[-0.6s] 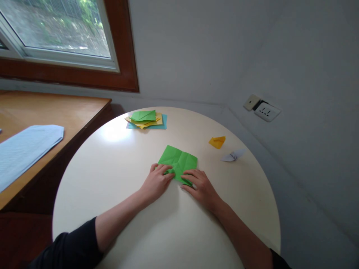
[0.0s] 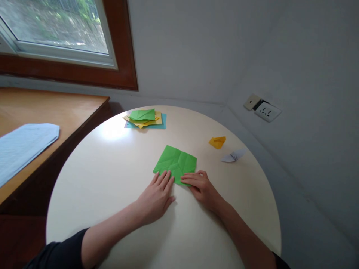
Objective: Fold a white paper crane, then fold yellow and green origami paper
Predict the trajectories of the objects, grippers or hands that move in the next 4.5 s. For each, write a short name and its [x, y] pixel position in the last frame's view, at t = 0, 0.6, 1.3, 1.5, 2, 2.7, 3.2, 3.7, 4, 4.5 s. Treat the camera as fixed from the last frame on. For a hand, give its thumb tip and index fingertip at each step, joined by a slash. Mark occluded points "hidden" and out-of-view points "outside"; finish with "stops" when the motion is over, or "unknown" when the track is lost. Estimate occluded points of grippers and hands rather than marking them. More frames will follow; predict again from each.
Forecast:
left hand: [174, 197]/[175, 179] [174, 200]/[177, 182] [174, 200]/[179, 184] [173, 200]/[179, 184] [174, 199]/[178, 185] [175, 199]/[177, 185] [178, 198]/[179, 181] [179, 198]/[180, 182] stops
right hand: [189, 183]/[180, 182] [183, 173]/[185, 178] [195, 180]/[184, 182] [194, 179]/[185, 182] [184, 176]/[187, 180] [183, 173]/[185, 176] [182, 174]/[185, 175] [182, 173]/[185, 175] [182, 173]/[184, 173] [189, 171]/[185, 166]

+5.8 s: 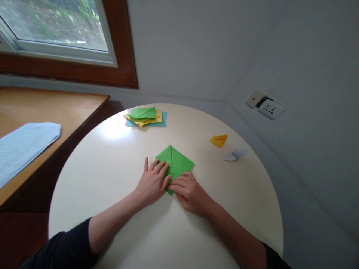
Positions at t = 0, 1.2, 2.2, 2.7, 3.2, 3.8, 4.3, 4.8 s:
green origami paper sheet: [173, 167] [161, 173] [158, 172] [158, 172] [157, 171] [159, 174] [161, 177] [161, 180]
left hand: [170, 175]/[169, 166] [168, 177]/[169, 178] [174, 194]/[174, 175] [176, 193]/[173, 177] [172, 183]/[172, 180] [173, 196]/[176, 179] [172, 205]/[170, 191] [168, 189]/[170, 185]
right hand: [177, 189]/[168, 190] [190, 175]/[178, 175] [182, 187]/[176, 180] [180, 185]/[177, 182] [178, 182]/[177, 178] [181, 177]/[177, 179] [178, 178]/[179, 182] [178, 179]/[179, 182]

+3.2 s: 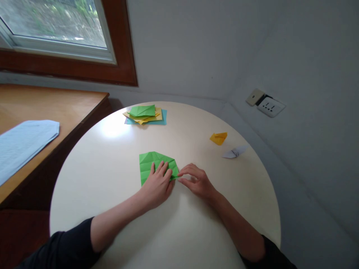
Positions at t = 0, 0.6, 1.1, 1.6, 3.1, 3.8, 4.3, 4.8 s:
green origami paper sheet: [158, 168] [159, 171] [161, 174] stops
left hand: [172, 180]/[172, 178] [174, 193]/[177, 176] [173, 201]/[171, 188] [168, 186]/[171, 182] [170, 200]/[173, 182] [170, 205]/[177, 184] [172, 209]/[178, 183] [175, 212]/[180, 185]

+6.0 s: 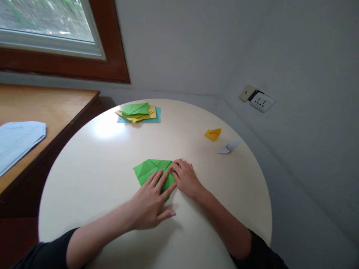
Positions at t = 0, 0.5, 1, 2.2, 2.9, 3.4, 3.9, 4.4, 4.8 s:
green origami paper sheet: [156, 177] [156, 179] [164, 187] [163, 187] [165, 187] [168, 187] [167, 185] [159, 180] [161, 180]
left hand: [177, 214]/[177, 184] [170, 214]/[179, 196] [156, 180]/[163, 183] [163, 175]/[164, 176] [162, 176]/[165, 177] [163, 183]/[166, 177] [162, 184]/[168, 175] [169, 189]/[167, 174] [175, 208]/[168, 171]
right hand: [174, 172]/[169, 172] [173, 170]/[169, 171] [172, 178]/[165, 175] [165, 175]/[166, 176] [167, 171]/[168, 173] [174, 174]/[168, 172] [171, 178]/[166, 174] [171, 180]/[163, 178] [180, 178]/[168, 175]

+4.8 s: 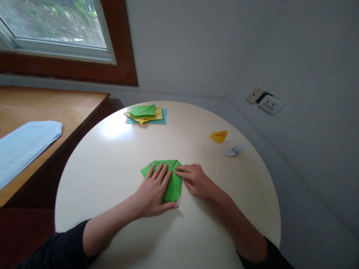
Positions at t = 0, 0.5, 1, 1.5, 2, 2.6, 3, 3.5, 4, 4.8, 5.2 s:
green origami paper sheet: [166, 179] [167, 181] [166, 180] [165, 177] [164, 170] stops
left hand: [179, 207]/[173, 171] [169, 216]/[173, 172] unknown
right hand: [185, 178]/[173, 175] [184, 186]/[175, 173] [180, 186]/[175, 173] [179, 180]/[175, 173] [179, 184]/[175, 172] [180, 174]/[180, 176] [178, 170]/[178, 171] [177, 168]/[175, 166] [182, 166]/[178, 163] [181, 166]/[178, 166] [182, 166]/[179, 167]

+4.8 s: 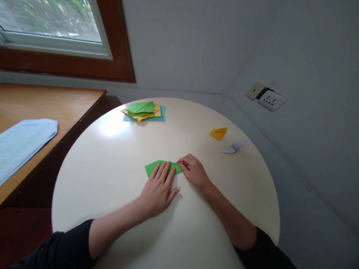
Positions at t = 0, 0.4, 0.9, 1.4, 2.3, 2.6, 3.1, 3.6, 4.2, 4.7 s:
green origami paper sheet: [163, 169] [164, 168] [164, 167] [164, 166] [178, 163] [177, 164] [175, 166] [177, 169] stops
left hand: [179, 189]/[175, 169] [180, 188]/[179, 167] [178, 183]/[176, 165] [174, 178]/[173, 163] [169, 175]/[171, 180] [172, 180]/[170, 176] [171, 174]/[171, 178] [166, 172]/[168, 178] [167, 174]/[167, 175] [167, 171]/[166, 176]
right hand: [181, 163]/[177, 164] [181, 164]/[178, 165] [188, 177]/[177, 166] [176, 180]/[175, 167] [176, 186]/[169, 181] [182, 177]/[175, 169] [174, 176]/[172, 175] [181, 168]/[180, 169] [179, 163]/[183, 166] [180, 170]/[179, 165]

